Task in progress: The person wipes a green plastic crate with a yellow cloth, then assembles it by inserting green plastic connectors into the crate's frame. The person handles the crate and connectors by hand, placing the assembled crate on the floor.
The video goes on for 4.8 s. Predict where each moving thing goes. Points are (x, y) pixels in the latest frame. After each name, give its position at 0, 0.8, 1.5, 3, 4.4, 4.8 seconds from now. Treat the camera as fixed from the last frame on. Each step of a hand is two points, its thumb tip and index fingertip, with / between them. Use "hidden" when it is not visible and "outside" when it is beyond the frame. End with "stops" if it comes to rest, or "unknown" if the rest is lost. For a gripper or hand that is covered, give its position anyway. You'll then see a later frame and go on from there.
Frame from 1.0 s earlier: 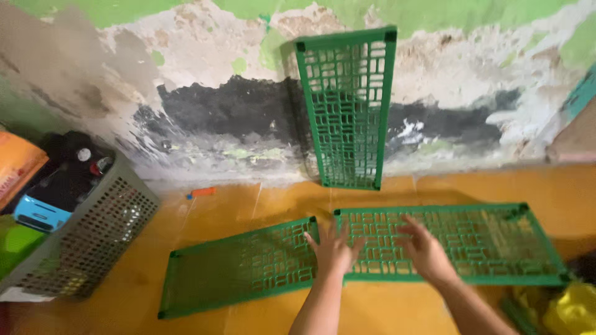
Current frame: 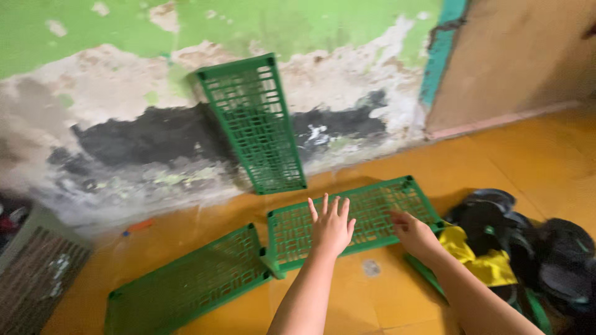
green plastic connector tube: (424, 274) (410, 267) (414, 280) (314, 223) (261, 232) (264, 231)
green plastic lattice panel: (352, 221) (352, 221) (352, 221) (356, 230) stops
left hand: (353, 221)/(345, 200) (403, 241)/(401, 220) (382, 239)/(379, 219) (284, 277)/(277, 271) (268, 235)/(262, 228) (268, 236)/(261, 226)
right hand: (394, 227)/(392, 214) (428, 294)/(417, 282) (426, 297)/(419, 296) (321, 237)/(321, 218) (318, 235)/(320, 218) (324, 235)/(325, 217)

